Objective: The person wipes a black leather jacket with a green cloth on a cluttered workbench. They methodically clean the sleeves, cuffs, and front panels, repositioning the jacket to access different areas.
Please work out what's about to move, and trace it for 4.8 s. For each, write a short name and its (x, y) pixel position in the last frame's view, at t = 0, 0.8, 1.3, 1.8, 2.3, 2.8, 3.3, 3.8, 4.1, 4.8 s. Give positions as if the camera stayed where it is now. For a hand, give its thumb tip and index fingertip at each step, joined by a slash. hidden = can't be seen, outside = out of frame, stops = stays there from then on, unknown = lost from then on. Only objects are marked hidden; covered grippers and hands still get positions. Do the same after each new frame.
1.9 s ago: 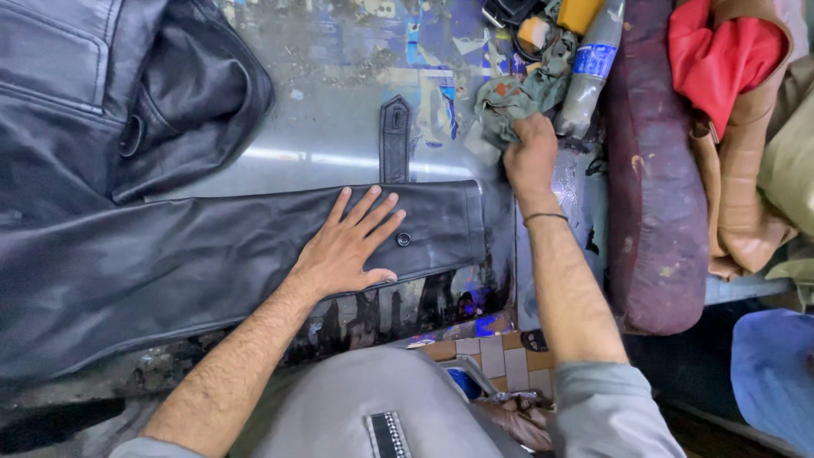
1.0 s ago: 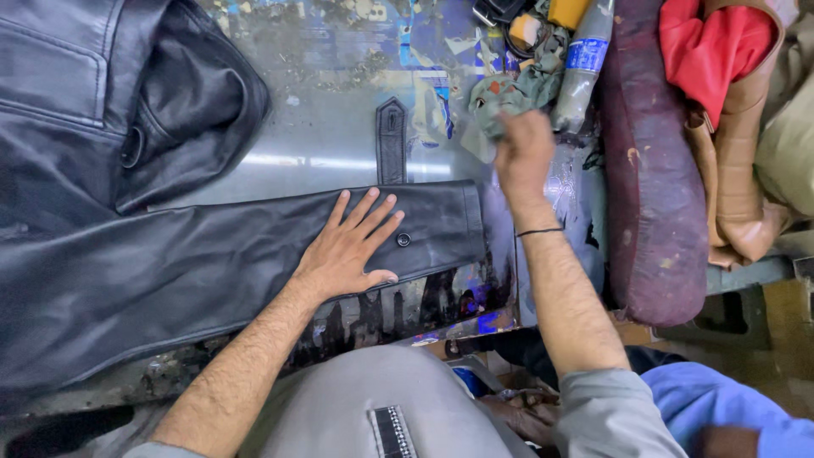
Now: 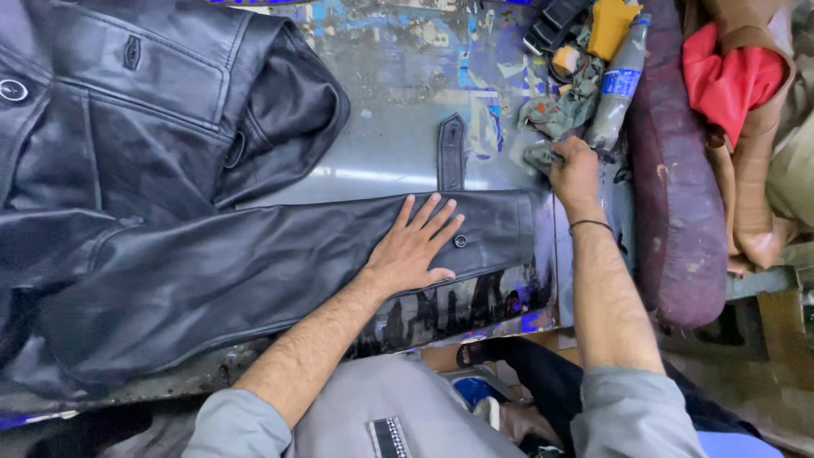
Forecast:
black leather jacket: (140, 197) (140, 197) (144, 204) (154, 206) (153, 210) (177, 219) (188, 218) (177, 218) (171, 215) (172, 207)
folded green wiping cloth: (542, 155) (561, 225) (462, 268) (469, 275) (479, 256) (485, 259) (491, 225) (467, 245) (443, 244) (468, 258)
left hand: (448, 278)/(457, 217) (377, 241)/(374, 204) (369, 216)/(367, 187) (368, 219)/(370, 191) (366, 217)/(367, 185) (363, 221)/(364, 186) (358, 225)/(359, 190) (360, 222)/(358, 183) (363, 221)/(361, 181) (305, 239)/(301, 198)
right hand: (537, 165)/(537, 155) (559, 221)/(559, 218) (460, 273)/(468, 266) (488, 273)/(498, 263) (484, 272)/(474, 256) (492, 263)/(499, 253) (504, 239)/(499, 222) (451, 259)/(458, 247) (435, 263)/(436, 244) (458, 275)/(462, 257)

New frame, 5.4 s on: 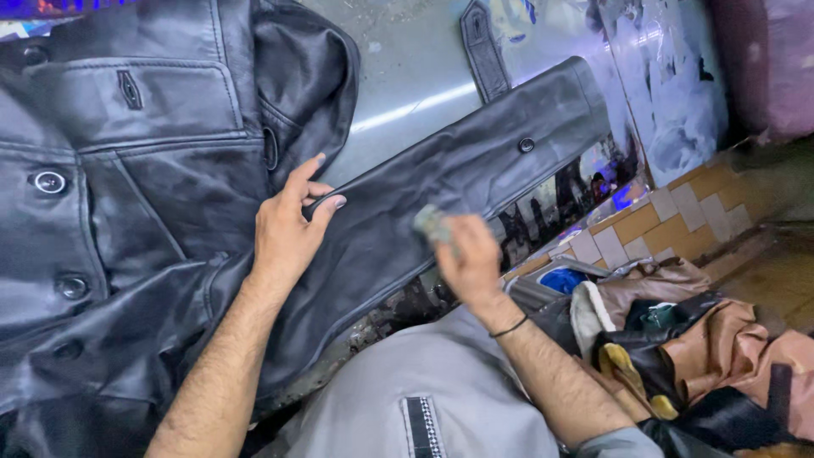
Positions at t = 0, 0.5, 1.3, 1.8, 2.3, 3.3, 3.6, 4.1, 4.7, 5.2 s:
black leather jacket: (191, 210) (167, 208) (153, 226) (148, 229) (141, 236) (173, 261) (157, 292) (100, 269) (56, 269) (75, 269)
folded green wiping cloth: (434, 226) (427, 172) (389, 222) (355, 295) (416, 237) (433, 234) (435, 229) (326, 304) (374, 238) (381, 234)
left hand: (339, 200)/(317, 156) (328, 198)/(305, 154) (276, 229)/(253, 189) (275, 231)/(252, 191) (259, 321)/(247, 304) (226, 333)/(167, 338) (199, 361)/(150, 365) (211, 376)/(156, 337) (148, 367)/(99, 338) (129, 346)/(101, 350)
right hand: (434, 243)/(433, 221) (422, 187)/(422, 170) (395, 243)/(388, 231) (374, 297)/(358, 287) (411, 247)/(408, 234) (434, 236)/(431, 222) (434, 225)/(429, 207) (334, 316)/(326, 301) (375, 232)/(375, 212) (384, 226)/(386, 208)

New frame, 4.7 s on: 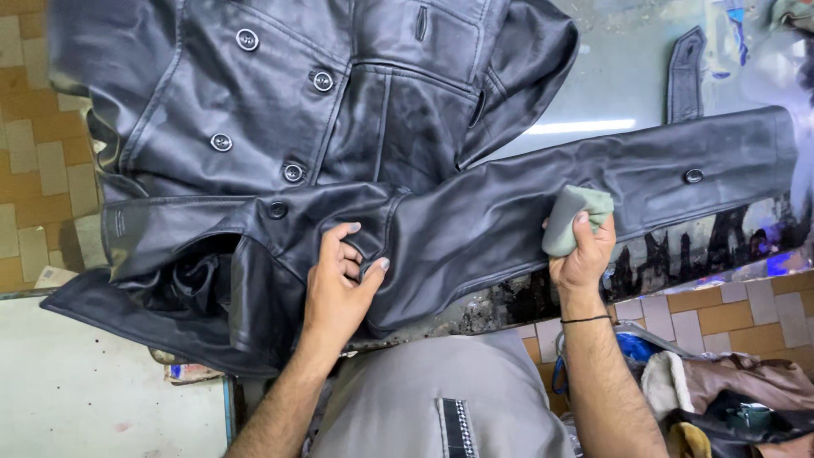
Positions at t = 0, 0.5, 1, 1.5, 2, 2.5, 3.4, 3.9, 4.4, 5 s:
black leather jacket: (350, 165) (362, 169) (358, 168) (354, 164) (347, 164) (348, 167) (344, 177) (366, 179) (373, 183) (398, 186)
folded green wiping cloth: (575, 218) (582, 215) (550, 191) (487, 243) (442, 225) (444, 239) (451, 229) (443, 219) (474, 242) (468, 337)
left hand: (383, 264)/(356, 229) (375, 242)/(355, 240) (362, 244)/(341, 205) (364, 237)/(366, 217) (356, 241)/(354, 212) (339, 244)/(348, 219) (346, 255)/(341, 230) (369, 235)/(371, 238) (363, 302)/(359, 290) (398, 300)/(409, 296)
right hand: (580, 211)/(583, 194) (592, 208)/(595, 192) (555, 190)/(554, 175) (491, 248)/(495, 234) (453, 233)/(449, 230) (448, 255)/(445, 239) (449, 230)/(454, 217) (444, 222)/(450, 208) (473, 244)/(474, 230) (488, 325)/(455, 338)

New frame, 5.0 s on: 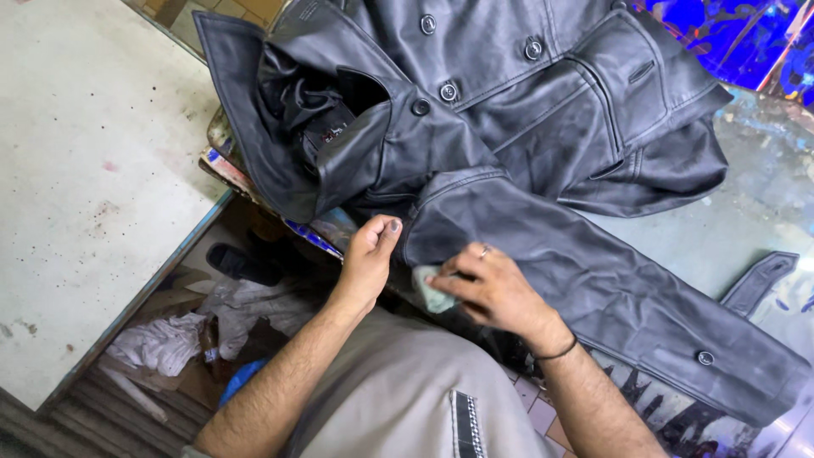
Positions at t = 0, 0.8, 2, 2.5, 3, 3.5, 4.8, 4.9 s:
black leather jacket: (483, 140) (479, 135) (461, 108) (459, 94) (467, 84) (493, 91) (717, 36) (728, 14)
folded green wiping cloth: (434, 288) (515, 271) (437, 256) (439, 248) (544, 198) (678, 354) outside outside
left hand: (398, 222)/(406, 229) (409, 264)/(388, 227) (384, 245)/(407, 185) (391, 233)/(397, 172) (388, 232)/(401, 165) (378, 220)/(372, 165) (420, 126)/(427, 106) (405, 131)/(411, 105)
right hand: (453, 294)/(427, 278) (525, 270)/(528, 252) (449, 282)/(450, 252) (451, 274)/(453, 248) (536, 211)/(554, 192) (675, 351)/(691, 348) outside outside

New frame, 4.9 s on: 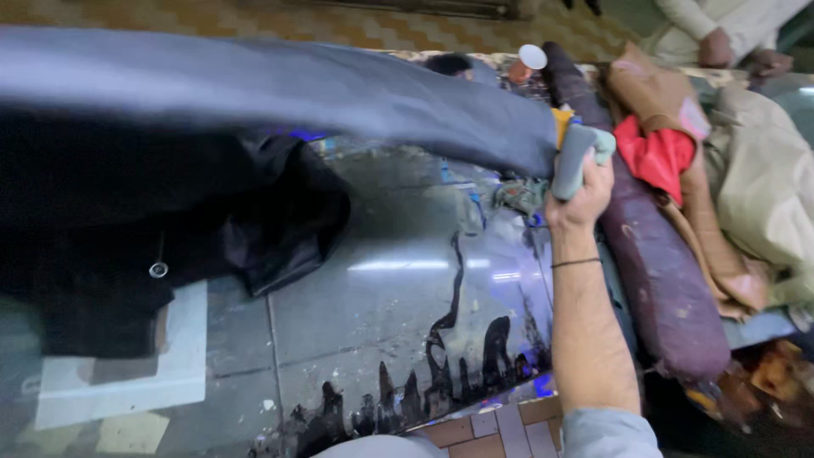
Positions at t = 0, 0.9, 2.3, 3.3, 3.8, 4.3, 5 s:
black leather jacket: (191, 153) (100, 324) (194, 298) (182, 329) (180, 335) (171, 346) (186, 331)
folded green wiping cloth: (581, 158) (493, 306) (493, 322) (440, 301) (487, 403) (418, 298) (470, 355)
left hand: (62, 367)/(57, 337) outside (406, 336)/(413, 301) (436, 368)/(425, 331) (433, 365)/(421, 329) (381, 317)/(424, 322) (397, 316)/(423, 317)
right hand: (590, 148)/(588, 138) (497, 302)/(495, 289) (502, 317)/(492, 307) (455, 308)/(442, 296) (512, 395)/(484, 390) (440, 303)/(417, 292) (496, 369)/(473, 350)

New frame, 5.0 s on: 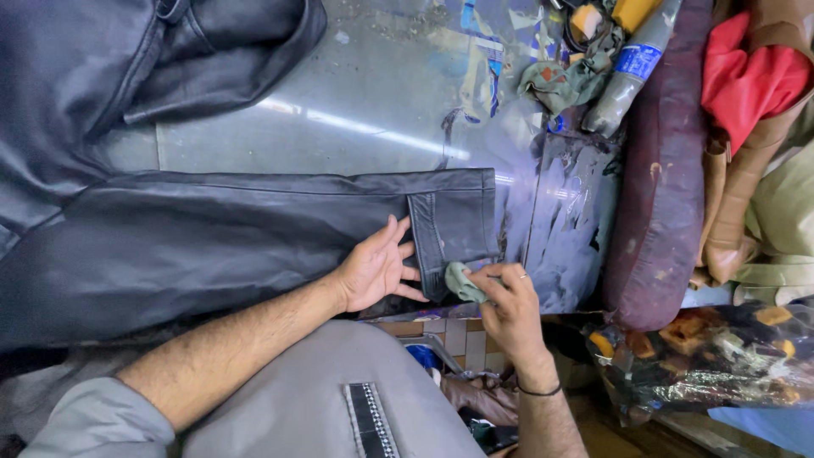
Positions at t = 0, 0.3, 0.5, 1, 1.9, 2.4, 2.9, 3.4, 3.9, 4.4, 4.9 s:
black leather jacket: (89, 172) (89, 160) (89, 152) (99, 142) (80, 157) (86, 160) (88, 158) (60, 131) (42, 111) (46, 99) (62, 106)
folded green wiping cloth: (464, 282) (469, 338) (481, 326) (494, 258) (505, 215) (481, 207) (383, 230) (465, 225) (295, 251) (346, 189) (314, 223)
left hand: (389, 215)/(425, 215) (420, 245)/(433, 235) (436, 260)/(443, 265) (411, 252)/(429, 223) (406, 227)/(416, 188) (401, 201)/(418, 169) (345, 182)/(349, 152) (319, 187)/(324, 156) (291, 178)/(282, 161) (264, 163)/(268, 138) (200, 173)/(208, 134)
right hand: (488, 305)/(470, 280) (482, 351)/(473, 330) (483, 335)/(485, 316) (492, 258)/(497, 243) (491, 212)/(499, 207) (483, 209)/(495, 200) (414, 232)/(422, 218) (451, 223)/(462, 220) (306, 273)/(308, 245) (344, 192)/(356, 180) (307, 236)/(321, 220)

